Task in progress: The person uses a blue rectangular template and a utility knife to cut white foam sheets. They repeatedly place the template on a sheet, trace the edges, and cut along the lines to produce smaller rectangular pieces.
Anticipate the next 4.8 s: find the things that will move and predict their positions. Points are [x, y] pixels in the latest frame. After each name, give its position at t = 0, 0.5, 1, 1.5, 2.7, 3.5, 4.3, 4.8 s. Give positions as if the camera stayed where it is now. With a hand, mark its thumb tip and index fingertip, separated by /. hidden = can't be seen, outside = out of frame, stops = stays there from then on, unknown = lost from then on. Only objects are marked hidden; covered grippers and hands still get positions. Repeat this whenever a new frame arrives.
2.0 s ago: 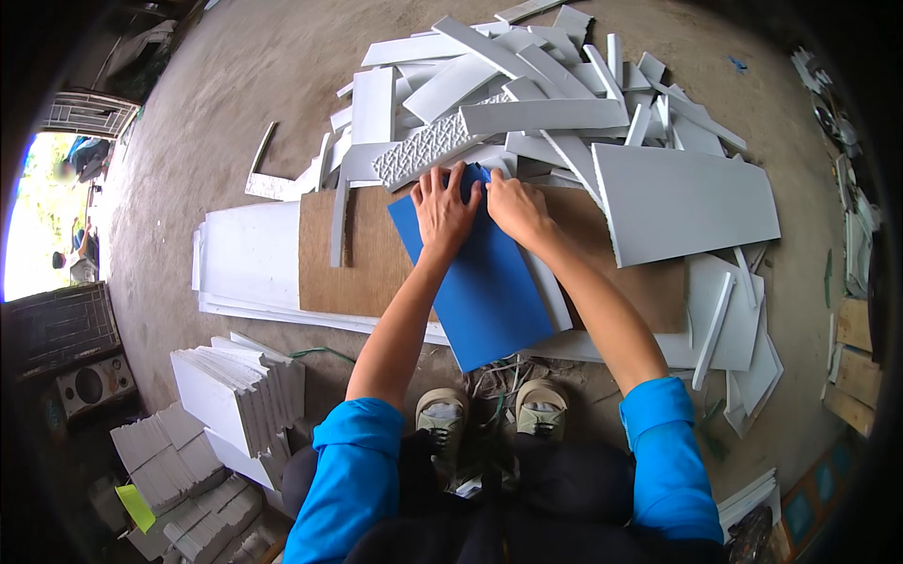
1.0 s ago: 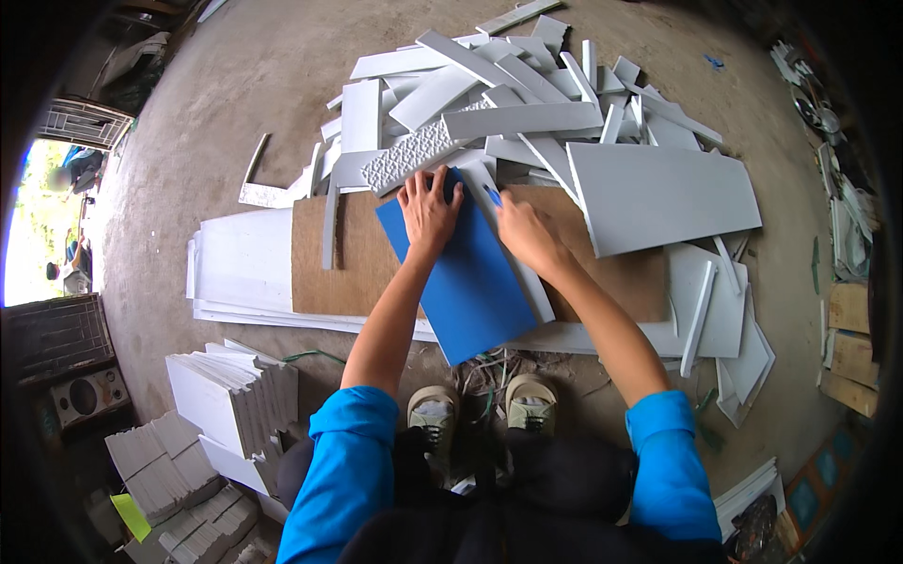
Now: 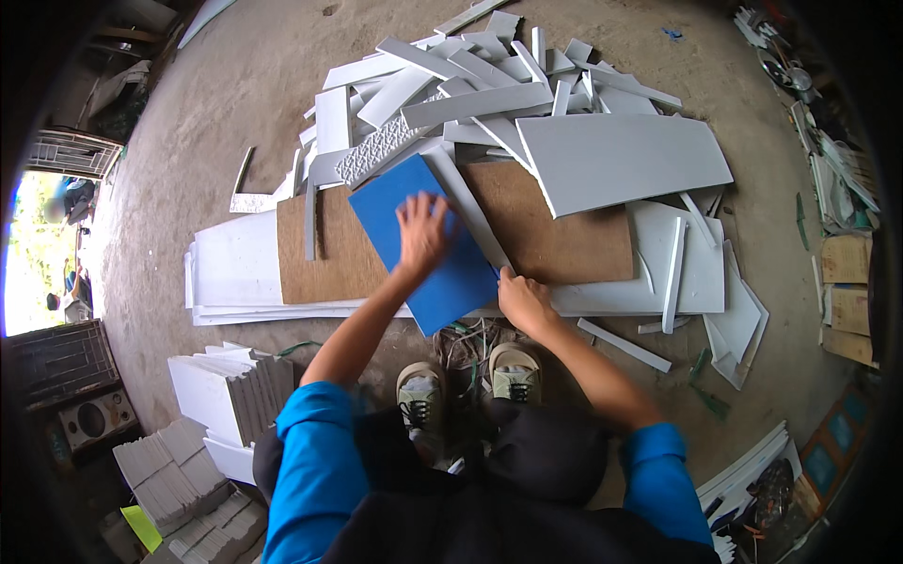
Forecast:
blue rectangular template: [423, 243] [412, 211] [413, 210] [405, 213] [310, 241] stops
blue utility knife: [498, 275] [491, 242] [514, 280] [487, 199] [450, 193] [440, 187] [482, 241] [491, 253]
small white foam sheet: [468, 211] [459, 186] [449, 179] [449, 179] [449, 179] [449, 179] [420, 236] [424, 226]
left hand: [455, 221]/[445, 204] [479, 280]/[474, 237] [480, 276]/[472, 235] [489, 258]/[480, 223] [443, 207]/[422, 179] [441, 206]/[423, 178] [452, 212]/[444, 184] [458, 209]/[447, 181]
right hand: [507, 285]/[511, 279] [496, 251]/[502, 248] [521, 290]/[527, 285] [483, 205]/[489, 207] [455, 204]/[465, 201] [449, 199]/[456, 195] [491, 257]/[496, 252] [504, 266]/[507, 261]

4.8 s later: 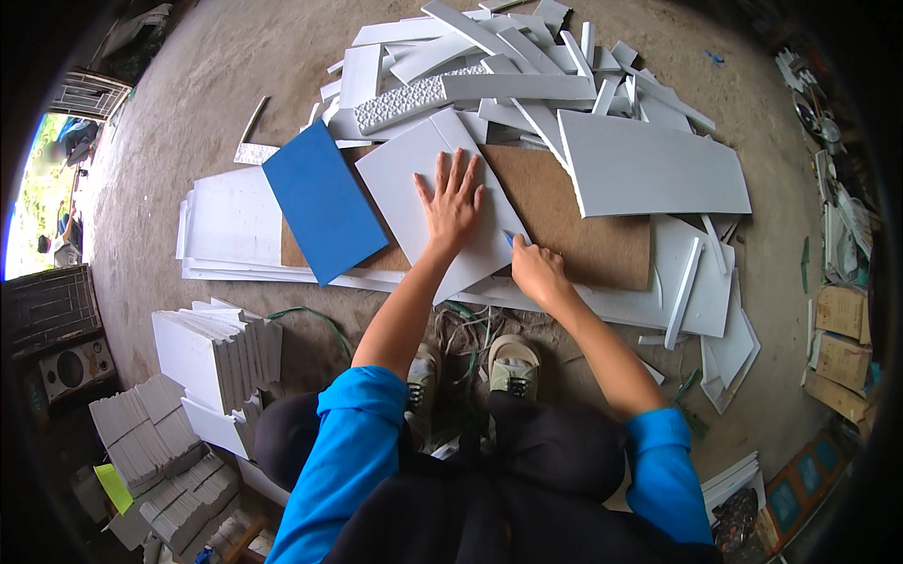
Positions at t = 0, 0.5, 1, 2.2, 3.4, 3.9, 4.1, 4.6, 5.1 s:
blue utility knife: [509, 240] [530, 272] [557, 252] [552, 186] [537, 175] [537, 176] [534, 173] [530, 175] [523, 182]
small white foam sheet: [442, 202] [442, 202] [448, 205] [468, 231] [471, 247] [472, 248] [471, 245] [470, 238] [464, 232]
left hand: [481, 189]/[475, 158] [483, 186]/[468, 153] [444, 155]/[409, 115] [511, 152]/[503, 116] [511, 165]/[512, 134] [531, 145]/[514, 122] [533, 146]/[516, 124] [535, 150]/[508, 125] [522, 164]/[501, 133]
right hand: [521, 255]/[524, 250] [540, 287]/[546, 281] [547, 267]/[557, 227] [561, 217]/[561, 221] [548, 189]/[544, 208] [539, 192]/[542, 210] [535, 186]/[540, 199] [531, 194]/[537, 199] [529, 205]/[534, 216]

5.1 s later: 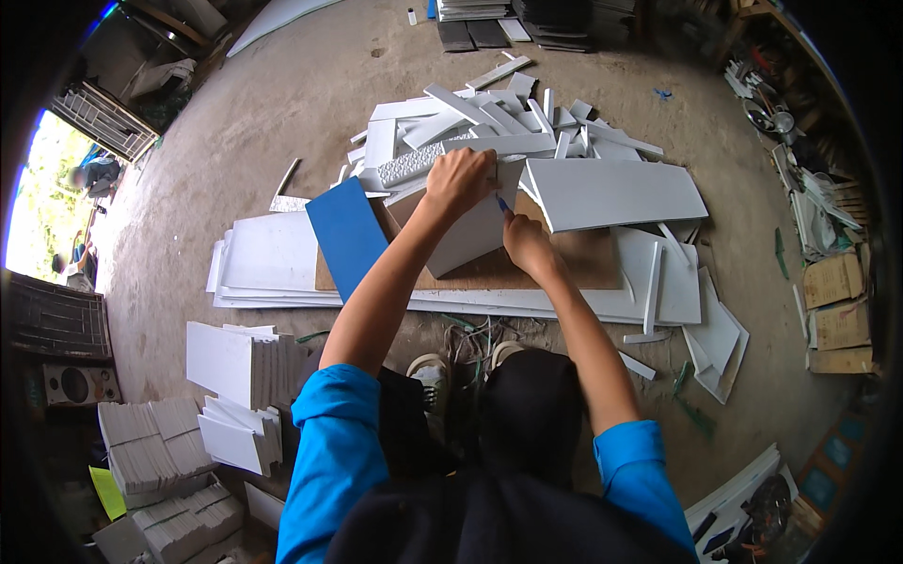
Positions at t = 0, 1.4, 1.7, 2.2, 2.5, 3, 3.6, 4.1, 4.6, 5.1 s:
blue utility knife: [504, 207] [510, 257] [505, 262] [526, 246] [521, 230] hidden hidden [524, 232] [608, 296] [659, 268]
small white foam sheet: [464, 227] [463, 219] [415, 180] [450, 214] [414, 240] [208, 347] [217, 359] stops
long white foam sheet: [617, 193] [617, 193] [617, 193] [617, 193] [617, 193] [617, 193] [617, 193] [617, 193] [612, 196] [550, 235]
textured white foam strip: hidden [514, 196] [464, 145] [433, 147] [445, 171] stops
left hand: [499, 188]/[483, 170] [500, 182]/[487, 164] [450, 139]/[437, 126] [419, 158]/[399, 151] [343, 225]/[343, 225] [237, 394]/[228, 391] [265, 332]/[248, 327] [452, 264]/[448, 244] [560, 218]/[540, 202] [446, 266]/[433, 236]
right hand: [508, 221]/[515, 233] [508, 261]/[515, 274] [508, 272]/[515, 283] [525, 252]/[531, 260] [511, 251]/[524, 226] [250, 319]/[241, 300] [325, 271]/[317, 261] [523, 252]/[532, 227] [604, 306]/[616, 289] [649, 276]/[666, 263]

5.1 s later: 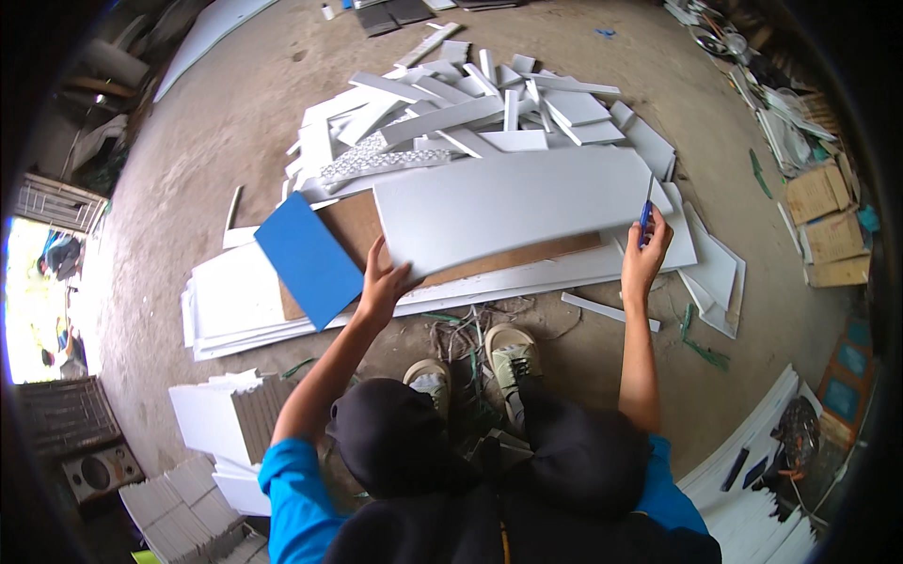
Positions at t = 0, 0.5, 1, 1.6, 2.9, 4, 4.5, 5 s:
blue rectangular template: [306, 259] [306, 259] [307, 257] [334, 213] [421, 227] [425, 233] [431, 233] [437, 226]
blue utility knife: [645, 217] [518, 217] [515, 204] [521, 204] [576, 215] [576, 215] [576, 215] [573, 198]
long white foam sheet: [515, 204] [498, 212] [506, 215] stops
left hand: [409, 266]/[388, 236] [381, 275]/[364, 250] [349, 296]/[300, 299] [297, 264]/[288, 249] [376, 263]/[368, 248] [391, 290]/[370, 250] [389, 292]/[371, 252] [449, 232]/[434, 203]
right hand: [634, 226]/[650, 209] [523, 230]/[527, 205] [516, 218]/[523, 190] [530, 220]/[537, 192] [510, 231]/[521, 194] [506, 235]/[514, 187] [502, 238]/[506, 189] [563, 216]/[579, 194]

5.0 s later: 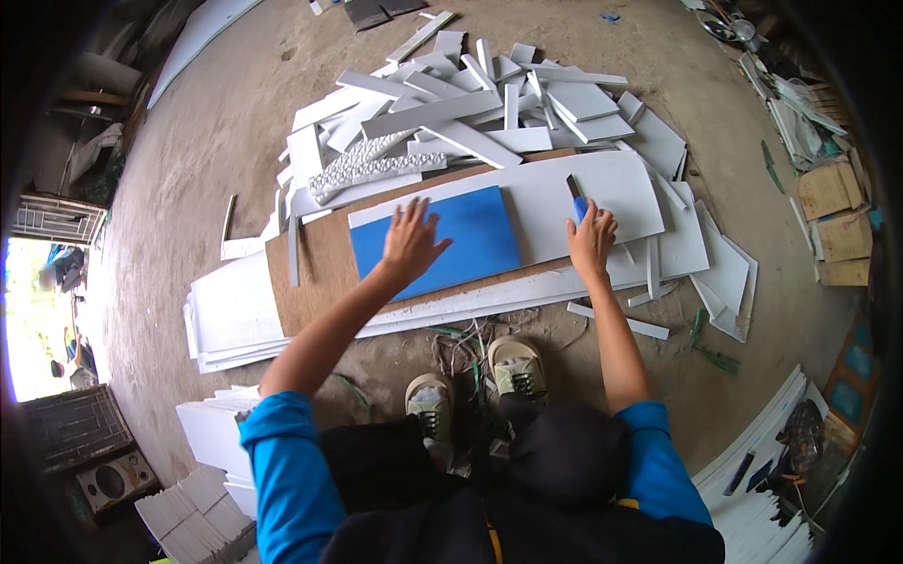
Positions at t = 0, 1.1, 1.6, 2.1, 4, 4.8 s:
blue utility knife: [580, 204] [514, 202] [498, 182] [526, 278] [494, 182] [523, 243]
left hand: [448, 244]/[431, 213] [496, 215]/[492, 188] [502, 221]/[492, 188] [494, 215]/[492, 186] [497, 220]/[490, 192] [491, 215]/[487, 188]
right hand: [570, 222]/[587, 199] [511, 217]/[520, 210] [496, 197]/[507, 193] [534, 292]/[537, 286] [494, 193]/[502, 192] [523, 258]/[532, 257]

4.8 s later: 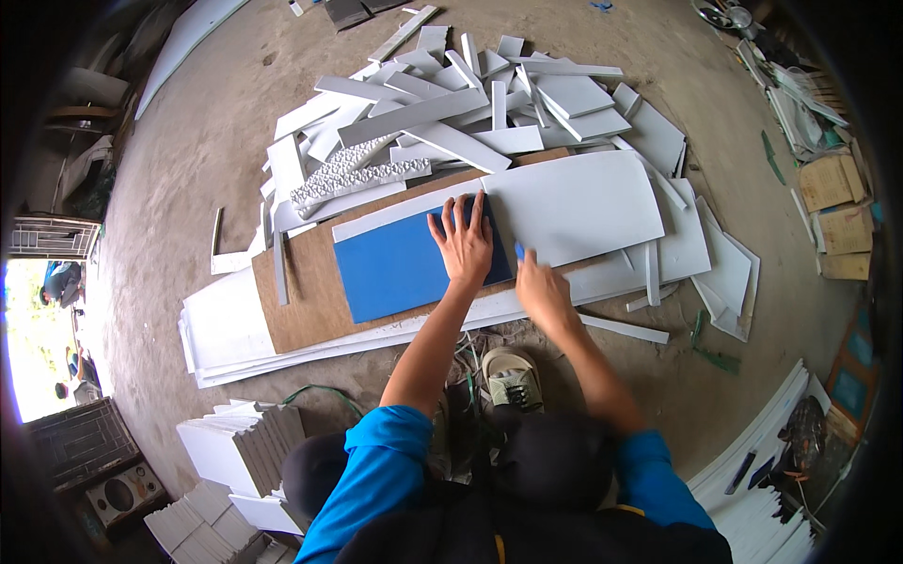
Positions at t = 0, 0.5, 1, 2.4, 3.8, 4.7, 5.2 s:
blue utility knife: [519, 252] [491, 185] [519, 285] [480, 183] [537, 244] [532, 230] [558, 201]
long white foam sheet: [506, 226] [506, 226] [506, 226] [506, 226] [506, 226] [503, 221] [519, 185]
left hand: [485, 221]/[480, 193] [489, 227]/[486, 193] [490, 221]/[485, 193] [492, 222]/[476, 190] [514, 253]/[500, 212] [479, 212]/[458, 174] [484, 178]/[460, 149]
right hand: [519, 267]/[529, 266] [490, 197]/[499, 197] [525, 307]/[530, 294] [478, 194]/[489, 191] [535, 258]/[544, 253] [526, 235]/[530, 227] [562, 228]/[565, 225]

